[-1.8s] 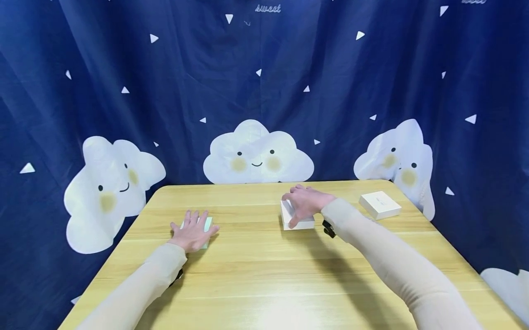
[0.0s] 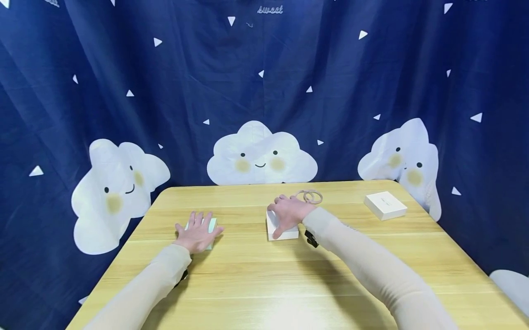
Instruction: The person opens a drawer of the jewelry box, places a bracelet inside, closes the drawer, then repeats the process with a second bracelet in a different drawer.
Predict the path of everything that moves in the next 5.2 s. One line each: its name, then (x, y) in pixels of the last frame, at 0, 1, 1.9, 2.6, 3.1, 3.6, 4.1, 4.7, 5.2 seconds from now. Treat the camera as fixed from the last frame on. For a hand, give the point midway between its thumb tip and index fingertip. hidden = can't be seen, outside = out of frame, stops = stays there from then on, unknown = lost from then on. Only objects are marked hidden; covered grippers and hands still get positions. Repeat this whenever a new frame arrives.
right hand: (269, 226) (266, 228) (280, 225) (296, 226) stops

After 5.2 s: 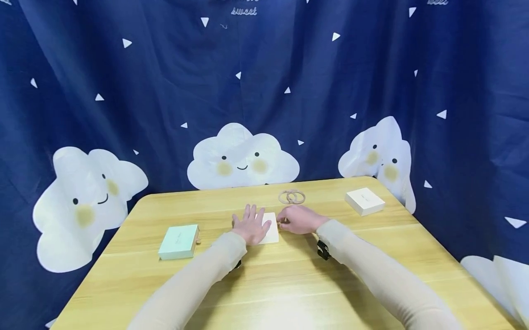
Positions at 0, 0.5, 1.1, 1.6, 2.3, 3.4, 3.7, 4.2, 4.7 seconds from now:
right hand: (280, 227) (278, 227) (282, 227) (283, 227) (283, 228) (293, 226) (297, 226) stops

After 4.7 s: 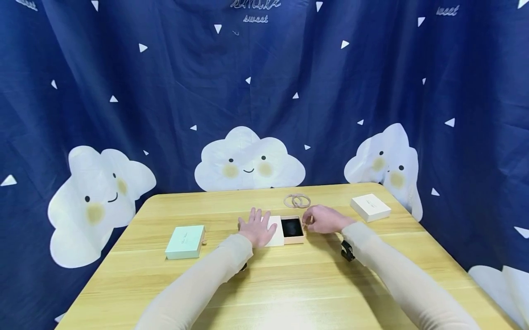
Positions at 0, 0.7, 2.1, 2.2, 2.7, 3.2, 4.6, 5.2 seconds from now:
right hand: (304, 227) (303, 210) (295, 201) (295, 202) (296, 203) (296, 201) (302, 200) (301, 206)

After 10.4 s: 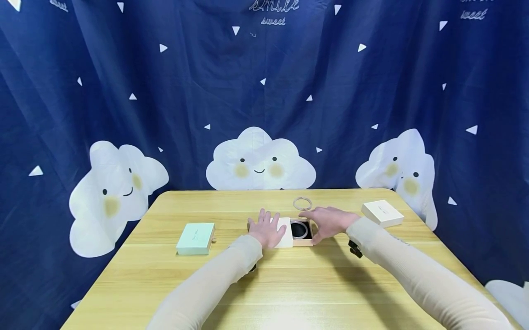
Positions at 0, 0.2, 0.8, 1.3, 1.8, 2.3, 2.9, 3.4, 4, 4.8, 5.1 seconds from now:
right hand: (304, 230) (304, 230) (304, 230) (302, 230) (302, 230) (300, 230) (298, 230) (296, 229) (294, 229) (288, 229) (286, 229)

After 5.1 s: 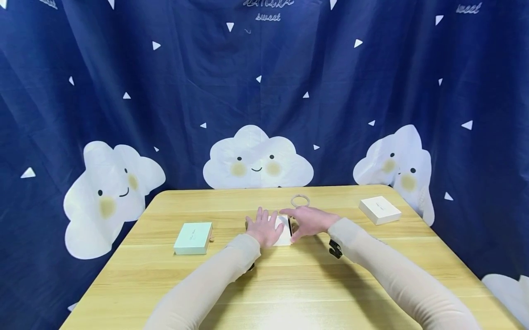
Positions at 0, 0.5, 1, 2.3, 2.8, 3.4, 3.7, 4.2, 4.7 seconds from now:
pale pink drawer jewelry box: (277, 230) (277, 230) (276, 230) (276, 231) (276, 231) (276, 231) (276, 231) (273, 231) (264, 232)
right hand: (284, 228) (286, 227) (283, 226) (283, 226) (281, 225) (278, 226) (278, 226) (276, 226) (266, 227)

